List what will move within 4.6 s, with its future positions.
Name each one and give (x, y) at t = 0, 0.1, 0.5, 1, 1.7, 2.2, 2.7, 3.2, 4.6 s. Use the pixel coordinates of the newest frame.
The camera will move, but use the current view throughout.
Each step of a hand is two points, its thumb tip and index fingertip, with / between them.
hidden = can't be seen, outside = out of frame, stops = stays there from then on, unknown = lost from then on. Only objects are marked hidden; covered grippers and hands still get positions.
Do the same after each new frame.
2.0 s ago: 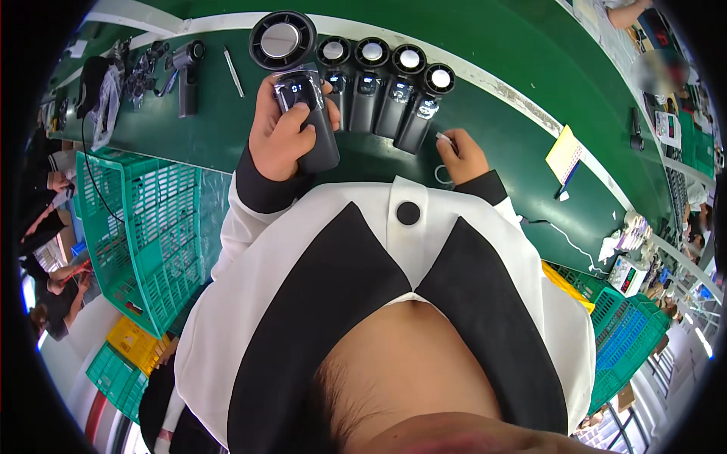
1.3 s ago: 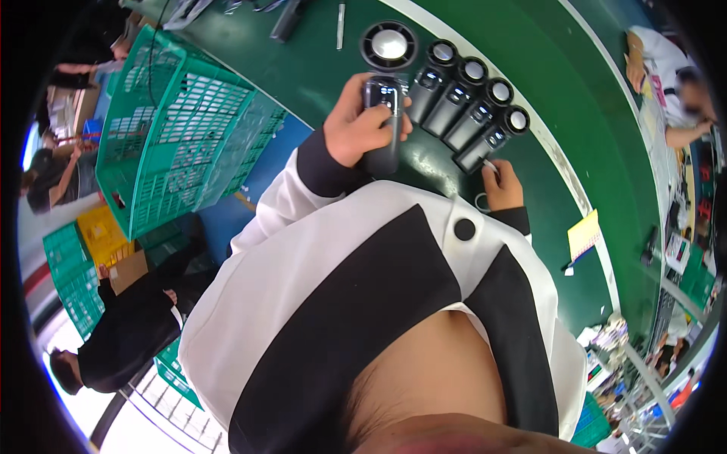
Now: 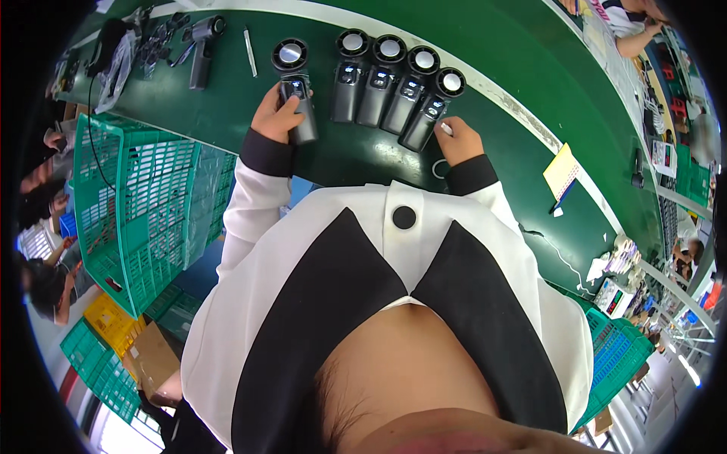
black handheld fan: (295, 91) (300, 83) (311, 74) (320, 47) (322, 65) stops
black handheld fan: (433, 109) (433, 109) (434, 109) (448, 109) (516, 125) (535, 136) hidden (80, 205) (555, 143)
white charging cable: (445, 128) (446, 120) (435, 124) (436, 170) (510, 161) (552, 142) (513, 133) (484, 125) (497, 139)
left hand: (297, 99)/(300, 80) (300, 91)/(301, 71) (312, 85)/(310, 62) (318, 74)/(313, 59) (449, 143)/(450, 115) (455, 140)/(463, 115) unknown
right hand: (437, 126)/(442, 125) (437, 116)/(444, 120) (417, 114)/(442, 120) (430, 107)/(431, 111) (545, 110)/(532, 95) (546, 119)/(553, 95) (505, 113)/(500, 116) (492, 135)/(481, 131) (498, 144)/(493, 151)

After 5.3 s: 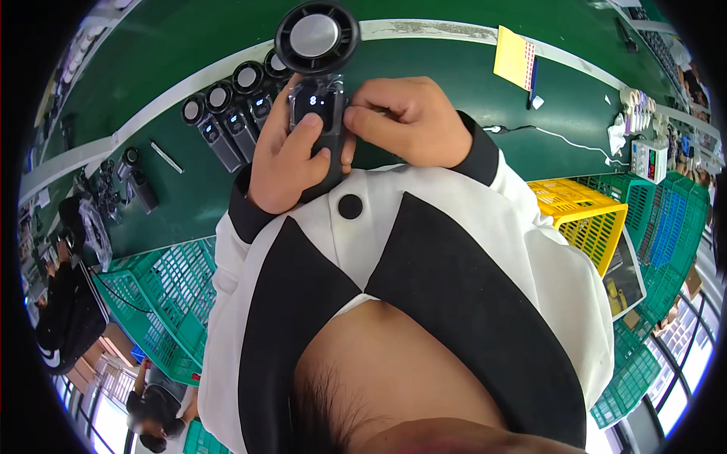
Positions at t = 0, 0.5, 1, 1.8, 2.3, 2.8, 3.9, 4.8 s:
black handheld fan: (279, 70) (279, 70) (279, 70) (311, 87) (324, 116) (276, 123) (287, 87) (289, 113)
black handheld fan: (317, 102) (114, 329) (366, 8) outside stops
white charging cable: (349, 111) (356, 100) (386, 102) (370, 65) (393, 115) (394, 22) (341, 110) (347, 113)
left hand: (315, 137)/(311, 81) (114, 390)/(58, 348) (375, 14)/(382, 12) (349, 104)/(327, 102) (358, 148)/(326, 115) (316, 158)/(320, 96) (295, 131)/(320, 101) (319, 146)/(288, 76)
right hand: (355, 120)/(361, 131) (361, 104)/(367, 112) (391, 110)/(391, 104) (370, 67)/(369, 73) (394, 37)/(369, 55) (389, 52)/(378, 18) (345, 115)/(363, 123) (354, 122)/(362, 122)

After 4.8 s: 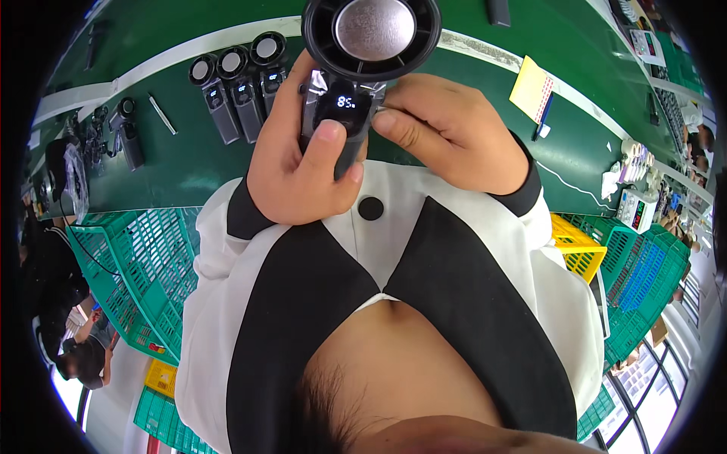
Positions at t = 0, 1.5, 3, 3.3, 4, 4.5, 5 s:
black handheld fan: (273, 78) (273, 78) (393, 78) (127, 111) (180, 96) (330, 114) (347, 110)
black handheld fan: (346, 100) outside stops
white charging cable: (378, 111) (415, 115) (469, 25) (429, 92) (371, 72) (369, 129) (380, 119)
left hand: (340, 138)/(325, 56) (363, 50)/(360, 47) (399, 120)/(381, 70) (152, 195)/(181, 101) (168, 123)/(191, 76) (310, 144)/(341, 78) (330, 136)/(341, 59)
right hand: (385, 122)/(390, 124) (421, 122)/(420, 123) (454, 31)/(447, 10) (435, 37)/(409, 37) (372, 79)/(374, 82) (375, 141)/(382, 140) (382, 134)/(408, 137)

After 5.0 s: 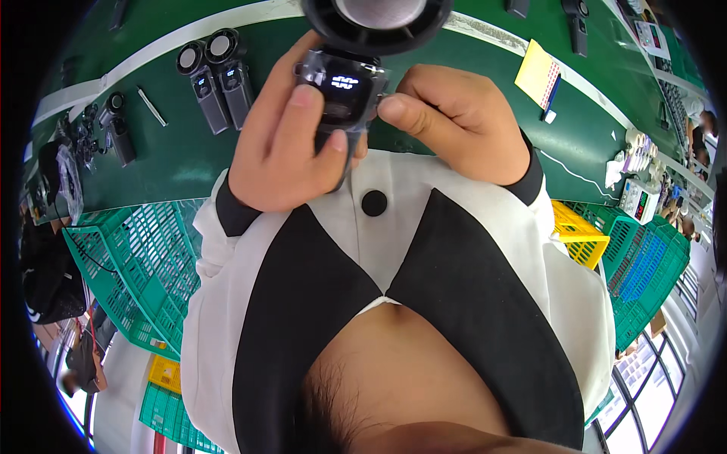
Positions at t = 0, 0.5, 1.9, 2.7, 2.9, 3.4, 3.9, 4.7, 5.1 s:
black handheld fan: (233, 78) (233, 78) (233, 78) (331, 67) (356, 74) (383, 80) hidden (382, 44) (388, 70)
black handheld fan: (344, 89) (365, 90) (555, 8) stops
white charging cable: (382, 100) (397, 105) (418, 86) outside (410, 3) (446, 3) (403, 12) (414, 70) (415, 95)
left hand: (325, 120)/(337, 35) (349, 134)/(347, 56) (421, 5)/outside (343, 111)/(313, 88) (362, 127)/(332, 96) (374, 125)/(378, 88) unknown
right hand: (384, 116)/(413, 120) (395, 119)/(411, 117) (425, 91)/(422, 90) (408, 14)/(387, 13) (418, 14)/(395, 15) (437, 25)/(426, 1) (414, 31)/(394, 35) (434, 81)/(425, 97) (430, 105)/(429, 112)

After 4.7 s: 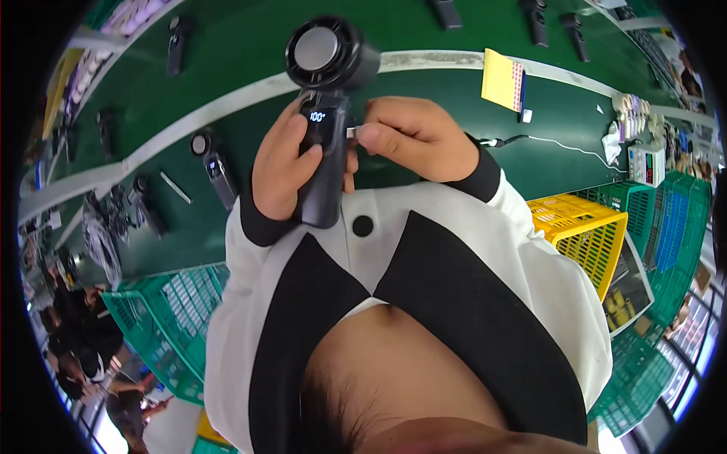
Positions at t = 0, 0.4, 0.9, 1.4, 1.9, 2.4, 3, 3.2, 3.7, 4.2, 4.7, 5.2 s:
black handheld fan: (214, 169) (214, 169) (214, 169) (214, 169) (214, 169) (214, 169) (229, 152) (311, 125) (340, 142) (287, 138) (110, 348) (151, 147)
black handheld fan: (323, 123) (332, 142) (320, 153) (254, 135) (154, 174) (356, 15) stops
white charging cable: (353, 133) (363, 150) (352, 149) (361, 131) (349, 140) (381, 143) (329, 115) (362, 76) (366, 78) (371, 81) (313, 123) (333, 112)
left hand: (310, 152)/(327, 109) (322, 161)/(325, 105) (318, 170)/(306, 104) (242, 155)/(262, 106) (177, 187)/(184, 126) (377, 53)/(372, 48) (271, 160)/(267, 159) (335, 163)/(320, 152) (359, 180)/(338, 158) (305, 166)/(312, 121) (128, 403)/(95, 370) (155, 179)/(155, 148)
right hand: (366, 138)/(371, 149) (373, 155)/(380, 159) (357, 162)/(365, 158) (364, 136)/(374, 149) (356, 143)/(359, 143) (384, 149)/(386, 145) (339, 121)/(336, 122) (375, 62)/(354, 73) (397, 64)/(361, 72) (381, 75)/(356, 54) (328, 132)/(323, 128) (340, 119)/(342, 120)

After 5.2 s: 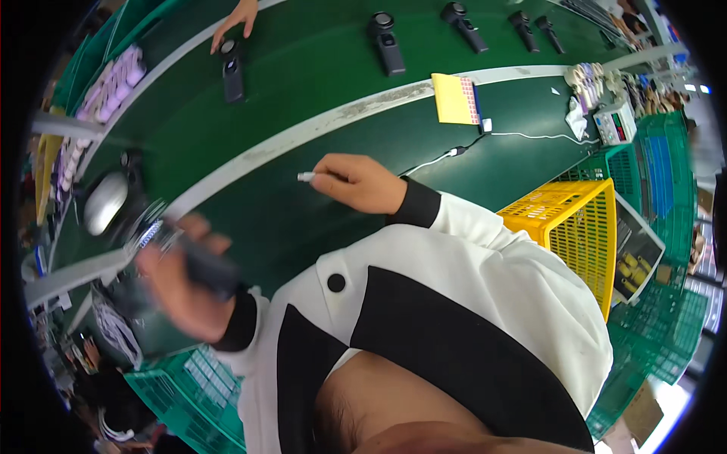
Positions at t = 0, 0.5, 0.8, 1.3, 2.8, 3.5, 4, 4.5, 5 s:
black handheld fan: (159, 238) (279, 204) (283, 207) (288, 200) (347, 47) stops
white charging cable: (307, 177) (313, 201) (316, 202) (320, 195) (330, 208) (326, 211) (338, 208) (427, 176) (446, 186)
black handheld fan: (133, 173) (133, 173) (133, 173) (133, 173) (133, 173) (133, 173) (163, 142) (296, 171) (333, 193)
black handheld fan: (232, 70) (232, 70) (232, 70) (232, 70) (232, 70) (232, 70) (232, 70) (232, 70) (242, 168)
left hand: (167, 264)/(161, 237) (280, 215)/(290, 180) (288, 220)/(283, 183) (299, 221)/(285, 174) (326, 78)/(330, 78) (189, 213)/(176, 214) (198, 140)/(188, 147) (334, 191)/(317, 179) (243, 175)/(223, 166)
right hand: (314, 183)/(317, 182) (321, 199)/(331, 206) (324, 205)/(336, 204) (322, 205)/(333, 205) (338, 214)/(336, 211) (331, 212)/(339, 208) (343, 211)/(348, 209) (331, 172)/(325, 166) (347, 186)/(341, 182)

